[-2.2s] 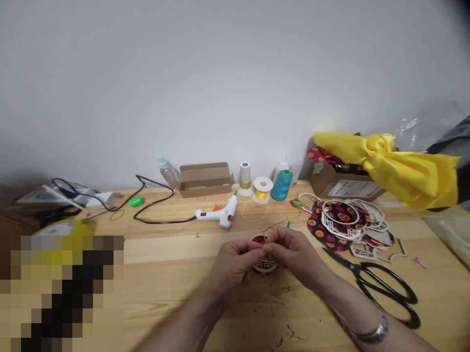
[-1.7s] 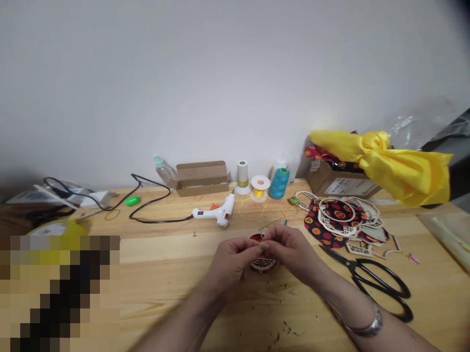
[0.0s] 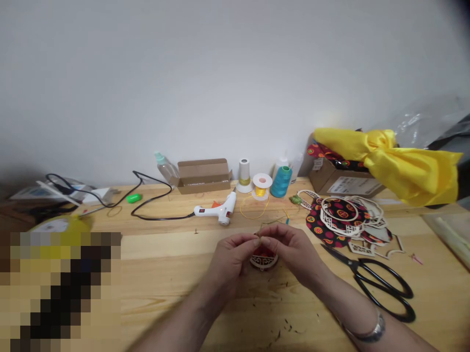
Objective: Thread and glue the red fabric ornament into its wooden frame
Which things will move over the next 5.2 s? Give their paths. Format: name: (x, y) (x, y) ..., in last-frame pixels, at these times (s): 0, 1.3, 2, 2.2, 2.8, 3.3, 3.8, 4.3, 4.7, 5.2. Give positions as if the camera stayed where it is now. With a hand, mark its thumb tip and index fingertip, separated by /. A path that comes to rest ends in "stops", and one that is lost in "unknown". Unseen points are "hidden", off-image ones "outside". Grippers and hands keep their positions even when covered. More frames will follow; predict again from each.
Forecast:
left hand: (264, 240)/(264, 242) (267, 242)/(269, 245) (264, 245)/(266, 248) (266, 252)/(273, 254) (263, 247)/(262, 234) (267, 245)/(269, 246) (271, 246)/(271, 248) (263, 240)/(264, 241) (259, 236)/(261, 236) (258, 234)/(260, 237)
right hand: (260, 238)/(261, 236) (262, 240)/(266, 241) (273, 231)/(273, 237) (270, 230)/(272, 237) (264, 239)/(268, 245) (265, 240)/(267, 245) (264, 241)/(269, 246) (266, 238)/(263, 243) (262, 255)/(258, 257) (267, 236)/(259, 242)

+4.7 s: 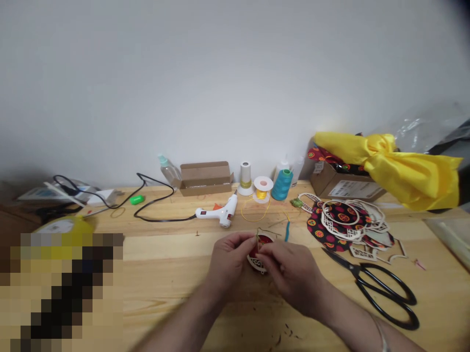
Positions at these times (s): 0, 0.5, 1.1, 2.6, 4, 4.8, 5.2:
thin gold cord: (258, 242) (261, 237) (266, 239) (269, 243) (264, 244) (262, 242) (259, 244)
left hand: (260, 239)/(261, 239) (259, 238)/(261, 240) (270, 246)/(273, 248) (270, 256)/(275, 261) (270, 250)/(271, 254) (264, 244)/(266, 247) (261, 242)/(263, 242)
right hand: (263, 259)/(259, 260) (268, 239)/(260, 245) (266, 238)/(270, 246) (271, 235)/(274, 243) (265, 243)/(267, 247) (268, 242)/(262, 244) (264, 255)/(262, 259)

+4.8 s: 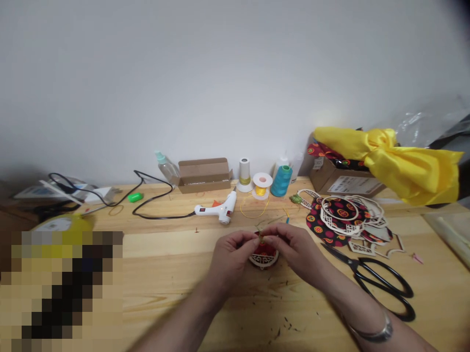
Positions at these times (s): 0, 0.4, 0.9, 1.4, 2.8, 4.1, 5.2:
right hand: (267, 237)/(261, 240) (263, 250)/(261, 254) (266, 244)/(263, 249) (263, 236)/(266, 241) (266, 235)/(269, 240) (274, 231)/(270, 236) (269, 235)/(268, 242)

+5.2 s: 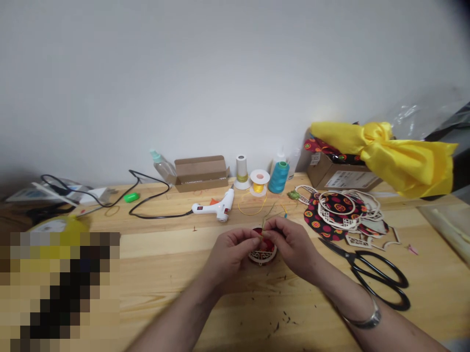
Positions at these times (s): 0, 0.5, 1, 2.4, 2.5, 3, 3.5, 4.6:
thin gold cord: (261, 234) (265, 231) (265, 234) (261, 233) (260, 234) (260, 236) (260, 237) (251, 238)
left hand: (262, 239)/(264, 241) (266, 250)/(271, 249) (264, 251)/(276, 248) (265, 241)/(272, 233) (265, 240)/(271, 237) (265, 240)/(267, 245) (265, 242)/(268, 247) (252, 231)/(251, 234)
right hand: (267, 231)/(265, 239) (271, 227)/(269, 232) (268, 227)/(270, 233) (262, 233)/(266, 241) (262, 234)/(265, 240) (261, 235)/(264, 238) (260, 238)/(263, 241) (259, 267)/(256, 270)

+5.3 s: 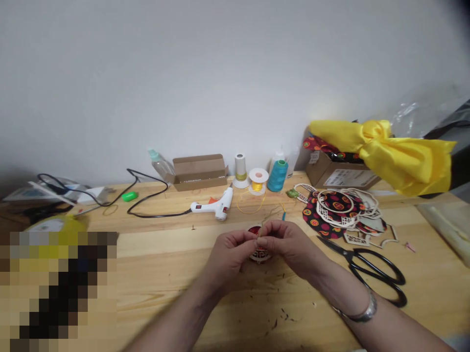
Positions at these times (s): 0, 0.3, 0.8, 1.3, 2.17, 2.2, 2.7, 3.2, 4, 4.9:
thin gold cord: (258, 236) (260, 235) (273, 227) (270, 221) (259, 232) (259, 232) (270, 226) (275, 219) (259, 231) (259, 234)
right hand: (258, 242)/(263, 241) (260, 236)/(267, 237) (278, 209)/(284, 215) (289, 197)/(286, 204) (260, 230)/(267, 238) (261, 229)/(268, 239) (278, 209)/(283, 218) (304, 192)/(295, 204) (258, 228)/(262, 237) (258, 233)/(264, 238)

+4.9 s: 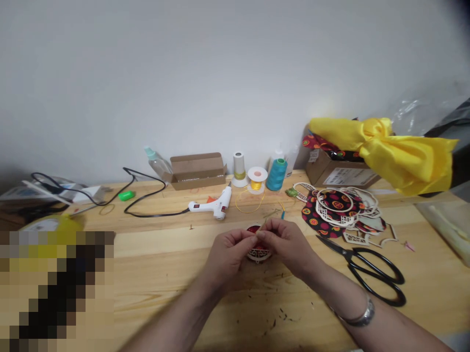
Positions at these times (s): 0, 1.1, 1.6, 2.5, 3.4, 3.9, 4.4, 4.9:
left hand: (261, 236)/(263, 241) (259, 235)/(261, 241) (253, 233)/(255, 237) (260, 243)/(266, 247) (259, 238)/(263, 237) (262, 240)/(261, 245) (257, 234)/(257, 237) (250, 228)/(250, 229)
right hand: (257, 232)/(263, 238) (256, 234)/(261, 238) (267, 227)/(267, 233) (262, 227)/(266, 234) (261, 234)/(263, 240) (259, 235)/(265, 241) (260, 234)/(256, 240) (256, 257)/(255, 262)

